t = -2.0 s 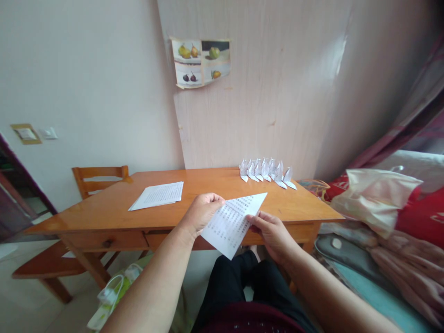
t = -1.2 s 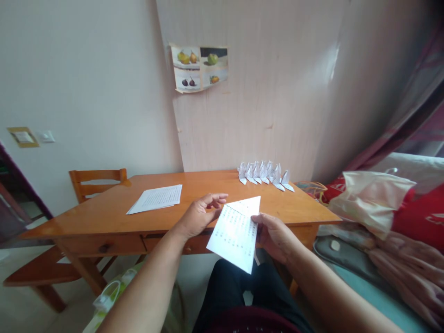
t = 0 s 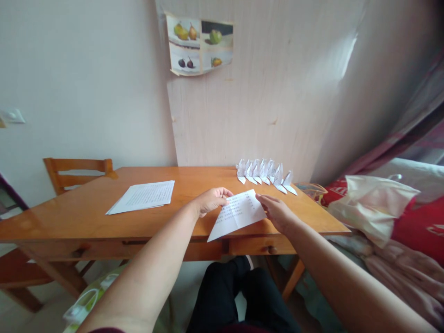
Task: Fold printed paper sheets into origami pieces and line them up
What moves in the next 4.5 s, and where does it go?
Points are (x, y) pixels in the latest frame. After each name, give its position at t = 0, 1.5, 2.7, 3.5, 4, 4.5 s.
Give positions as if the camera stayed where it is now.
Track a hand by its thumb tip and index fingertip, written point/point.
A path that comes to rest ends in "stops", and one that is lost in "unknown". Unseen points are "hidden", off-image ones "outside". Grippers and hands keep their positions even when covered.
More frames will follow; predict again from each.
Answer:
right hand: (256, 196)/(253, 199) (251, 204)/(248, 205) (248, 219)/(245, 220) stops

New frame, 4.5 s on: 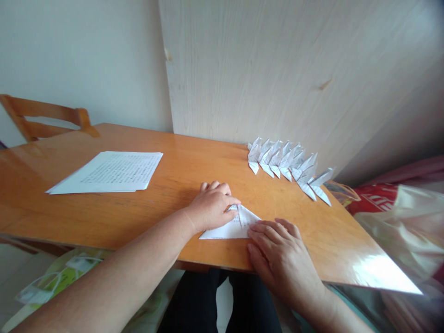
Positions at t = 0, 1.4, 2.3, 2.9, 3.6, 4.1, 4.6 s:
left hand: (237, 213)/(241, 207) (246, 224)/(236, 200) stops
right hand: (254, 246)/(247, 238) (253, 222)/(246, 220) (250, 218)/(243, 217) (248, 217)/(240, 213) (250, 215)/(238, 214) (255, 214)/(241, 209) (252, 218)/(240, 214)

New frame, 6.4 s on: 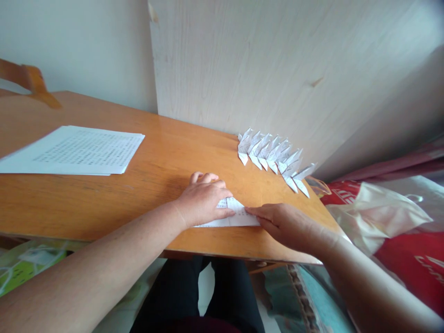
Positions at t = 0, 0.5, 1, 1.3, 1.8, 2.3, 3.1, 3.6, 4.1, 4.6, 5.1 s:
folded printed paper sheet: (233, 215) (234, 214) (234, 214) (234, 214) (236, 213) (236, 213) (228, 212) (227, 212) (231, 212) (228, 211) (224, 210)
left hand: (236, 214)/(232, 200) (235, 213)/(231, 199) (234, 213)/(231, 199) (234, 213)/(231, 199) (232, 212)/(232, 200) (232, 211)/(233, 199) (226, 201)/(232, 199) (230, 201)/(230, 200) (239, 204)/(228, 200) (233, 197)/(226, 195) (229, 193)/(222, 190)
right hand: (260, 218)/(245, 213) (271, 226)/(259, 224) (277, 235)/(265, 230) (278, 238)/(266, 228) (280, 241)/(266, 225) (281, 237)/(272, 232) (228, 245)/(231, 217) (222, 246)/(227, 218) stops

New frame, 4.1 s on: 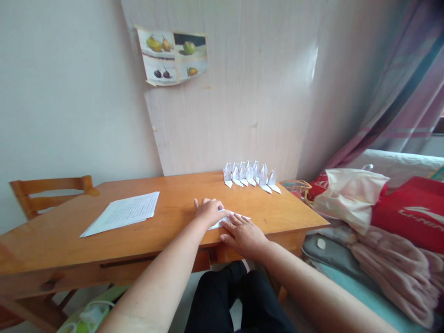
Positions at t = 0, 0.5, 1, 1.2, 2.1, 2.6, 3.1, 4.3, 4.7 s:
left hand: (230, 212)/(222, 213) (225, 210)/(221, 211) (223, 209)/(218, 209) (222, 208)/(218, 208) (219, 208)/(218, 207) (219, 208)/(217, 207) (219, 207)/(217, 207) (216, 209)/(214, 208) (214, 213)/(209, 207)

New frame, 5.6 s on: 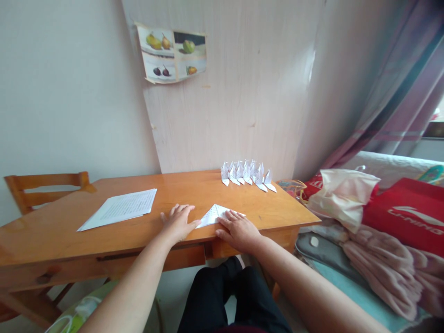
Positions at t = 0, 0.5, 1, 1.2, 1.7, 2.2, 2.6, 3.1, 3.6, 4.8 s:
left hand: (199, 221)/(194, 209) (194, 223)/(189, 210) (197, 226)/(206, 224) (202, 223)/(209, 222) (211, 213)/(216, 211) (212, 209)/(215, 209) (210, 211)/(213, 211) (204, 218)/(208, 218) (198, 224)/(201, 227) (192, 232)/(195, 236)

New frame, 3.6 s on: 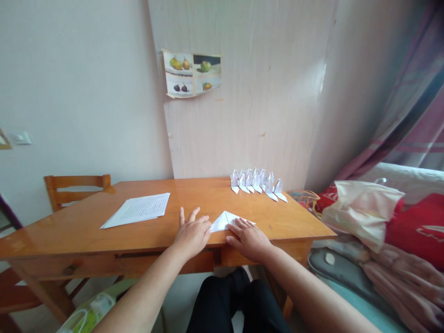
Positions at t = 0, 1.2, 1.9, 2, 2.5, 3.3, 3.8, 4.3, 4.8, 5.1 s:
folded printed paper sheet: (225, 221) (225, 222) (225, 221) (225, 222) (228, 213) (224, 202) (226, 201) stops
left hand: (210, 229)/(212, 232) (203, 236)/(205, 240) (211, 228)/(212, 229) (213, 222)/(214, 223) (220, 199)/(219, 204) (223, 190)/(224, 194) (227, 205)/(227, 198) (225, 206)/(227, 199) (226, 202)/(227, 199) (226, 201)/(227, 200)
right hand: (228, 239)/(228, 227) (228, 239)/(228, 228) (228, 239)/(228, 226) (230, 238)/(228, 224) (241, 218)/(234, 212) (235, 201)/(229, 198) (237, 201)/(233, 199) (235, 206)/(231, 199) (236, 202)/(233, 200) (236, 201)/(234, 203)

